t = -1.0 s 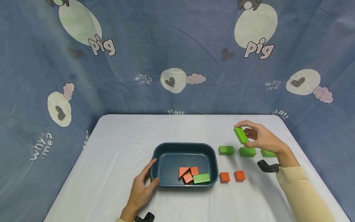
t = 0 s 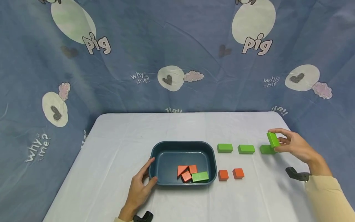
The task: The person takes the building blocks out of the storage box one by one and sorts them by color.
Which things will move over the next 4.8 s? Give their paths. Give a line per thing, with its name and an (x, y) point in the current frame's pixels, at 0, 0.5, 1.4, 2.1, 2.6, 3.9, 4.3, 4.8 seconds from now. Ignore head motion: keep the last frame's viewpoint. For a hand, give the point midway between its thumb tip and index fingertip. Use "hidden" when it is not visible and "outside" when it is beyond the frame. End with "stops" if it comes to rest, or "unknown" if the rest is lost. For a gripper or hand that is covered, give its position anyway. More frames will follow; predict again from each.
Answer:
green rectangular block: (273, 139) (284, 145) (284, 154) stops
right hand: (264, 140) (274, 145) (276, 154) (277, 152) (272, 140) (216, 127) (202, 128) (185, 134)

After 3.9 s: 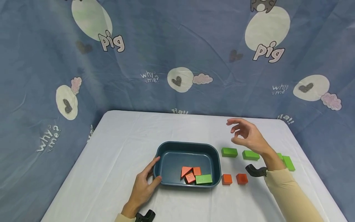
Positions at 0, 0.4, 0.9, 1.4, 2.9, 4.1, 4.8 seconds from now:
orange-red triangular block: (186, 171) (186, 171) (186, 171) (186, 171) (185, 171) (184, 166) (183, 160)
right hand: (224, 130) (210, 130) (193, 135) (180, 149) (178, 170) (179, 166) (177, 161)

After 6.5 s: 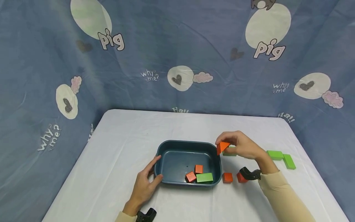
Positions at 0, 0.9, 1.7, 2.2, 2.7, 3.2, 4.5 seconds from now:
orange-red triangular block: (222, 147) (250, 156) (263, 171) (263, 177) (262, 177) stops
right hand: (215, 148) (241, 156) (253, 171) (252, 176) (251, 177) (251, 176) (239, 147)

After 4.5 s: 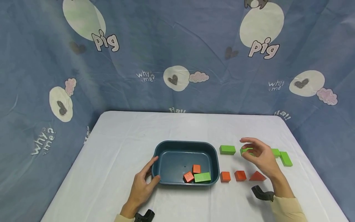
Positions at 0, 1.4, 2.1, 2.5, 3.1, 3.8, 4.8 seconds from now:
orange-red cube block: (196, 169) (196, 169) (196, 169) (196, 169) (196, 169) (194, 167) (189, 158)
right hand: (235, 146) (190, 133) (184, 139) (182, 154) (187, 167) (188, 167) (183, 160)

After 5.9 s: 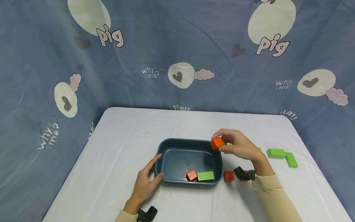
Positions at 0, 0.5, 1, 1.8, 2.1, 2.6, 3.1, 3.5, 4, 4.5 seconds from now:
orange-red cube block: (217, 143) (239, 147) (263, 156) (283, 169) (283, 175) (282, 177) stops
right hand: (210, 145) (231, 148) (253, 156) (273, 168) (272, 174) (270, 176) (271, 176) (276, 170) (269, 158) (257, 149)

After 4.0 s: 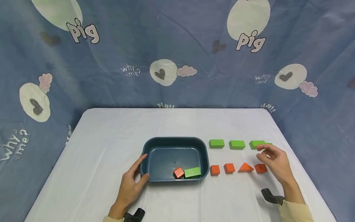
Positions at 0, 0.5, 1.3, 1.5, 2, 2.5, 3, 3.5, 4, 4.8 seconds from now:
right hand: (250, 151) (239, 143) (210, 134) (203, 132) (189, 134) (177, 144) (173, 158) (173, 165) (182, 171) (183, 169)

